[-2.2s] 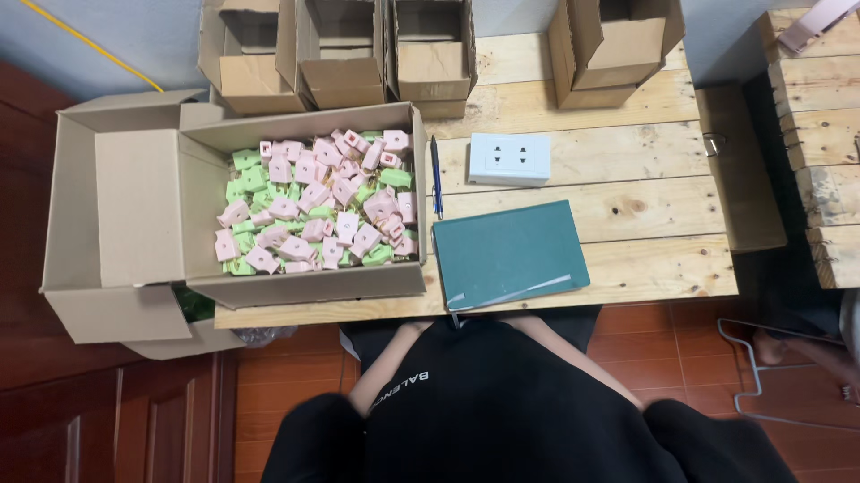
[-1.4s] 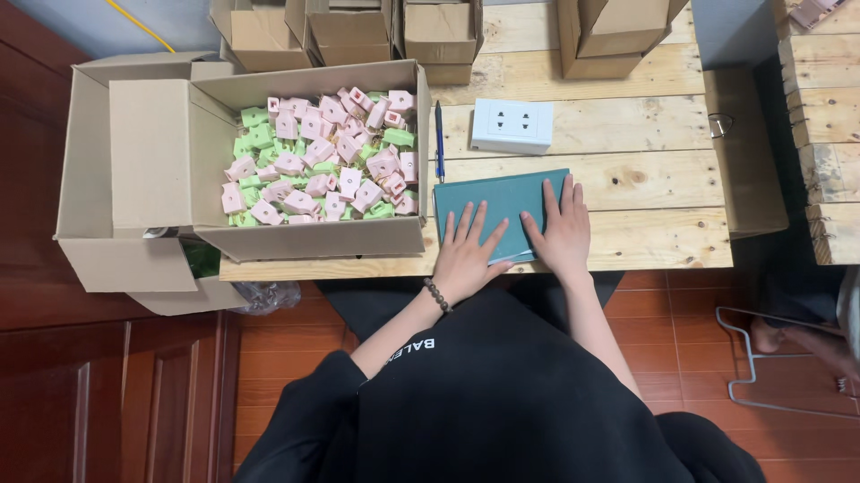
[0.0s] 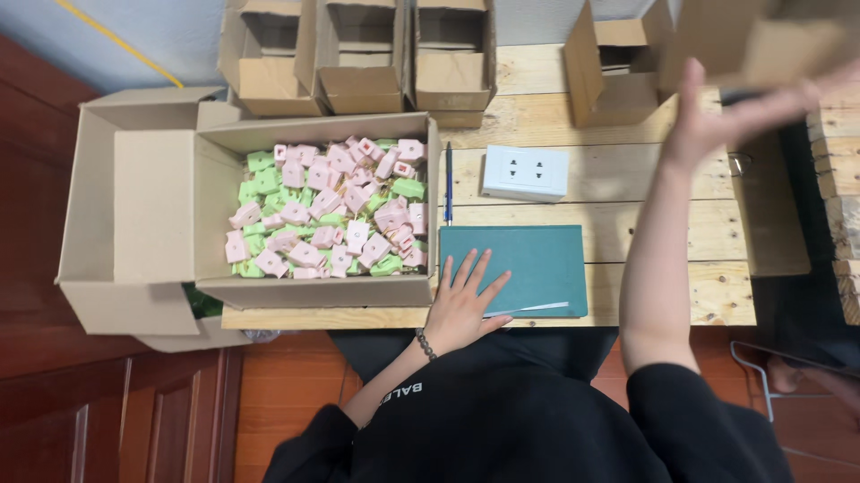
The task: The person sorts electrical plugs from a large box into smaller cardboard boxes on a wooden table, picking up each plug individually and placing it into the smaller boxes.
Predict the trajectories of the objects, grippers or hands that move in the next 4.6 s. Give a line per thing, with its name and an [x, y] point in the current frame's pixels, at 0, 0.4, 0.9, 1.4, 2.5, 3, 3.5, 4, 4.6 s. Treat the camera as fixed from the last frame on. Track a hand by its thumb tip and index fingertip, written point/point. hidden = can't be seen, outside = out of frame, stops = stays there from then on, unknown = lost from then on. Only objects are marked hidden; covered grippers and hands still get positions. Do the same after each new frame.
small cardboard box: [759, 34] [710, 230] [702, 240] stops
small cardboard box: [618, 64] [618, 64] [618, 64] [618, 63] [543, 64] stops
pink electrical plug: hidden hidden hidden hidden hidden hidden [390, 207] [441, 195] [625, 147]
left hand: [513, 319]/[510, 273] [512, 320]/[509, 273] [515, 319]/[511, 273] [518, 320]/[513, 273] [462, 375]/[488, 355] [403, 218]/[416, 217] [385, 218]/[397, 206] [414, 208]/[435, 186] [591, 174]/[599, 128]
right hand: [683, 72]/[840, 93] [655, 256]/[778, 302] [711, 102]/[840, 100] [632, 102]/[680, 92] outside unknown

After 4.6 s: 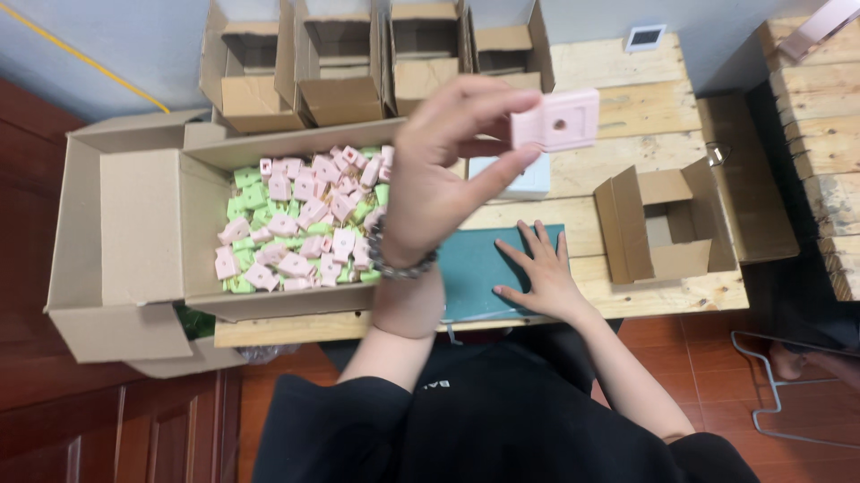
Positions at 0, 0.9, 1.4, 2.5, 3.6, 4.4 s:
pink electrical plug: [555, 122] [558, 122] [552, 124] [544, 125] [544, 124] [530, 122]
left hand: [529, 151]/[529, 107] [540, 139]/[532, 87] [526, 130]/[524, 81] [545, 138]/[526, 80] [535, 151]/[511, 104] [552, 129]/[527, 80]
right hand: [496, 282]/[499, 234] [574, 158]/[588, 107] [562, 158]/[583, 108] [569, 141]/[575, 101] [566, 155]/[562, 125] [537, 138]/[540, 85]

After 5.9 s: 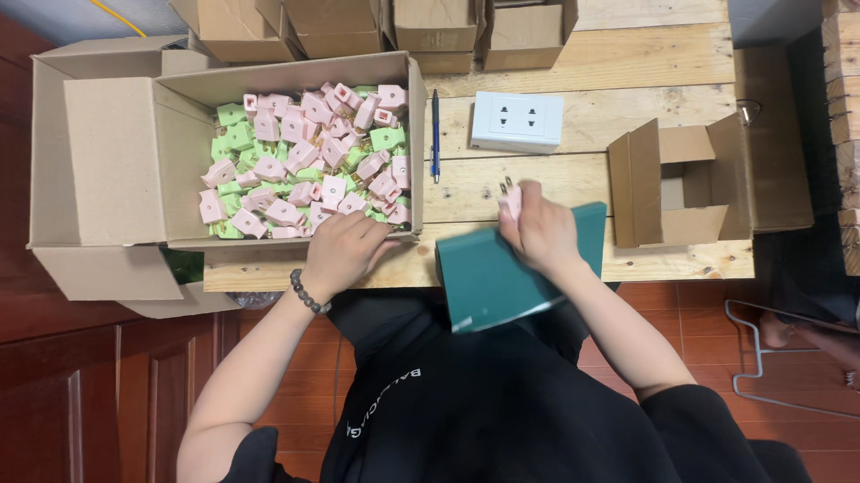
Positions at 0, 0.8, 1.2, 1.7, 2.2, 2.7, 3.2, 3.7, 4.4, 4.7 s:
teal notebook: [519, 267] [509, 239] [499, 225] outside [114, 142] [97, 128] stops
pink electrical plug: [511, 203] [501, 150] [556, 124] [426, 193] [405, 198] [449, 130] [475, 93] [501, 114] [449, 174] [440, 183]
large cardboard box of pink and green plugs: [293, 154] [290, 159] [283, 158] [283, 158] [282, 144] [300, 182] [293, 177] [297, 177] [280, 151] [274, 154]
blue pen: [435, 136] [435, 136] [435, 136] [435, 136] [435, 136] [441, 104] [450, 86] [445, 113] stops
white power socket: [517, 121] [517, 121] [517, 121] [517, 121] [517, 121] [517, 121] [519, 72] [489, 68] stops
left hand: [394, 244]/[385, 235] [387, 241]/[380, 224] [417, 237]/[409, 192] outside [96, 161]/[86, 160] [127, 114]/[113, 113] [149, 109]/[135, 105] [200, 159]/[206, 146] [200, 170]/[216, 136] [199, 168]/[213, 140]
right hand: [501, 211]/[524, 190] [494, 159]/[510, 145] [530, 137]/[541, 112] [423, 195]/[407, 181] [408, 212]/[395, 198] [451, 125]/[443, 138] [468, 85]/[477, 91] [492, 114]/[482, 100] [465, 177]/[446, 158] [455, 187]/[439, 174]

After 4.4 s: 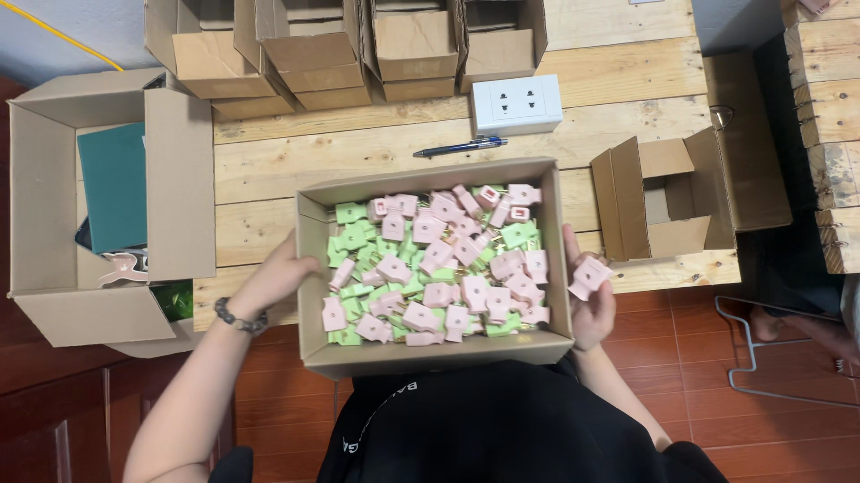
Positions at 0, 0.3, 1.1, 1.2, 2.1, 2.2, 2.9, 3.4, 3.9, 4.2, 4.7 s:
pink electrical plug: [589, 278] [579, 286] [561, 193] [511, 146] [474, 173] [471, 177] [447, 185] [459, 170] [469, 70] [451, 92] [441, 103]
white power socket: [516, 103] [516, 103] [516, 103] [516, 103] [516, 103] [516, 103] [516, 103] [516, 103] [516, 103] [514, 111] [493, 118]
left hand: [328, 274]/[330, 231] [316, 266]/[316, 230] [370, 174]/[354, 132] [423, 176]/[422, 100] [449, 190]/[448, 137] [448, 184]/[452, 135] [450, 210]/[443, 153] [460, 193]/[449, 135] [469, 77]/[468, 58] [451, 98]/[453, 93] [442, 111]/[439, 92]
right hand: [606, 281]/[585, 262] [599, 292]/[576, 276] [549, 204]/[573, 177] [495, 168]/[520, 128] [491, 202]/[497, 158] [480, 208]/[499, 171] [458, 193]/[445, 144] [481, 200]/[485, 143] [456, 132]/[459, 115] [528, 112]/[532, 86] [505, 121]/[497, 92]

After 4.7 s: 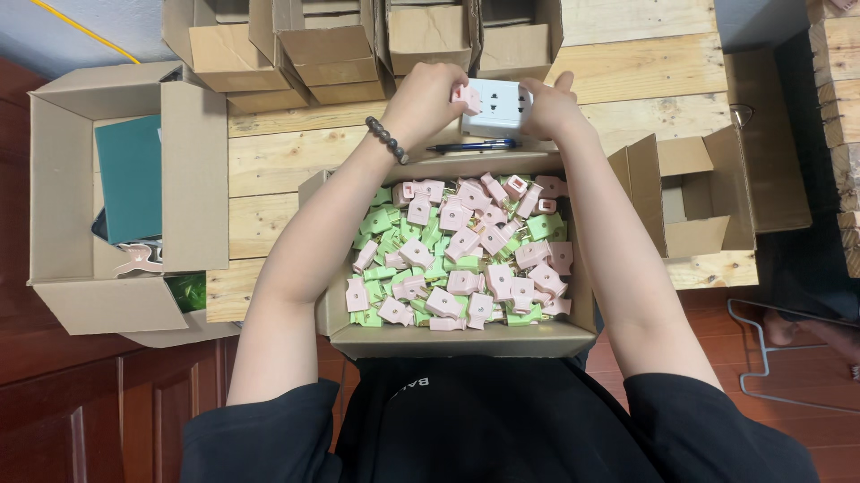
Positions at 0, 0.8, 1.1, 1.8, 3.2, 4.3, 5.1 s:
pink electrical plug: [466, 98] [464, 109] [466, 112] [471, 117] hidden hidden [474, 136]
white power socket: [504, 107] [480, 119] [478, 116] [479, 117] [491, 127] [483, 123] [489, 130]
left hand: [468, 106]/[465, 86] [463, 113]/[452, 112] [466, 115]/[458, 109] [476, 125]/[470, 110] [492, 93]/[501, 101] [502, 131]/[503, 99] [485, 150]/[478, 123]
right hand: [531, 116]/[522, 85] [500, 150]/[490, 94] [499, 152]/[494, 92] [507, 151]/[502, 93] [516, 145]/[511, 117] [516, 140]/[500, 108] [494, 144]/[474, 124]

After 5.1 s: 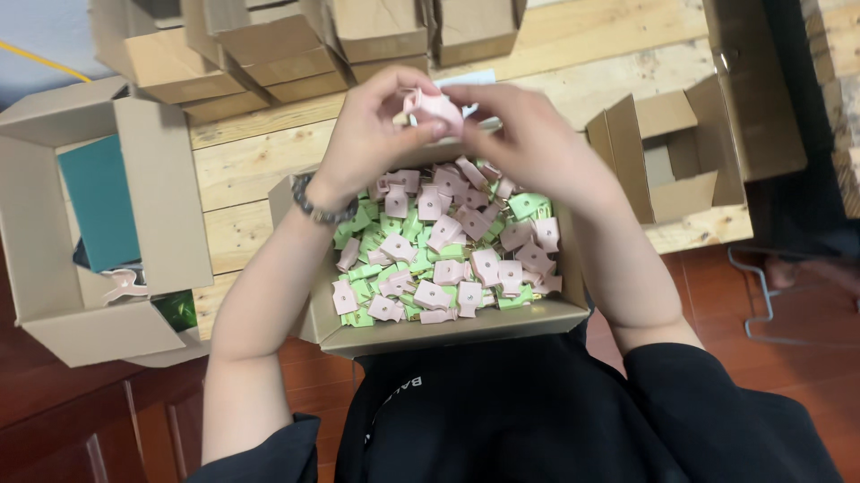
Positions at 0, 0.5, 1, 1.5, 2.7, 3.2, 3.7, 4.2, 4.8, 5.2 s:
small cardboard box: [665, 154] [665, 154] [670, 165] [658, 175] [666, 162] [665, 153] [674, 152] [677, 150] [661, 154] [661, 154]
pink electrical plug: [435, 114] [692, 158] [670, 181] [704, 208] [728, 182] [712, 152] [626, 130] [617, 129] [609, 133] [603, 136]
left hand: [449, 128]/[438, 99] [504, 194]/[517, 170] [649, 149]/[653, 155] [610, 164]/[630, 144] [578, 148]/[680, 73] [592, 140]/[681, 73] [598, 98]/[659, 67] [603, 106]/[651, 73] [511, 94]/[539, 53] [437, 180]/[442, 171]
right hand: [457, 121]/[434, 101] [688, 168]/[682, 157] [684, 187]/[677, 178] [721, 219]/[706, 211] [741, 191]/[769, 174] [714, 163]/[742, 163] [628, 133]/[635, 143] [611, 136]/[624, 132] [594, 126]/[600, 109] [490, 173]/[501, 173]

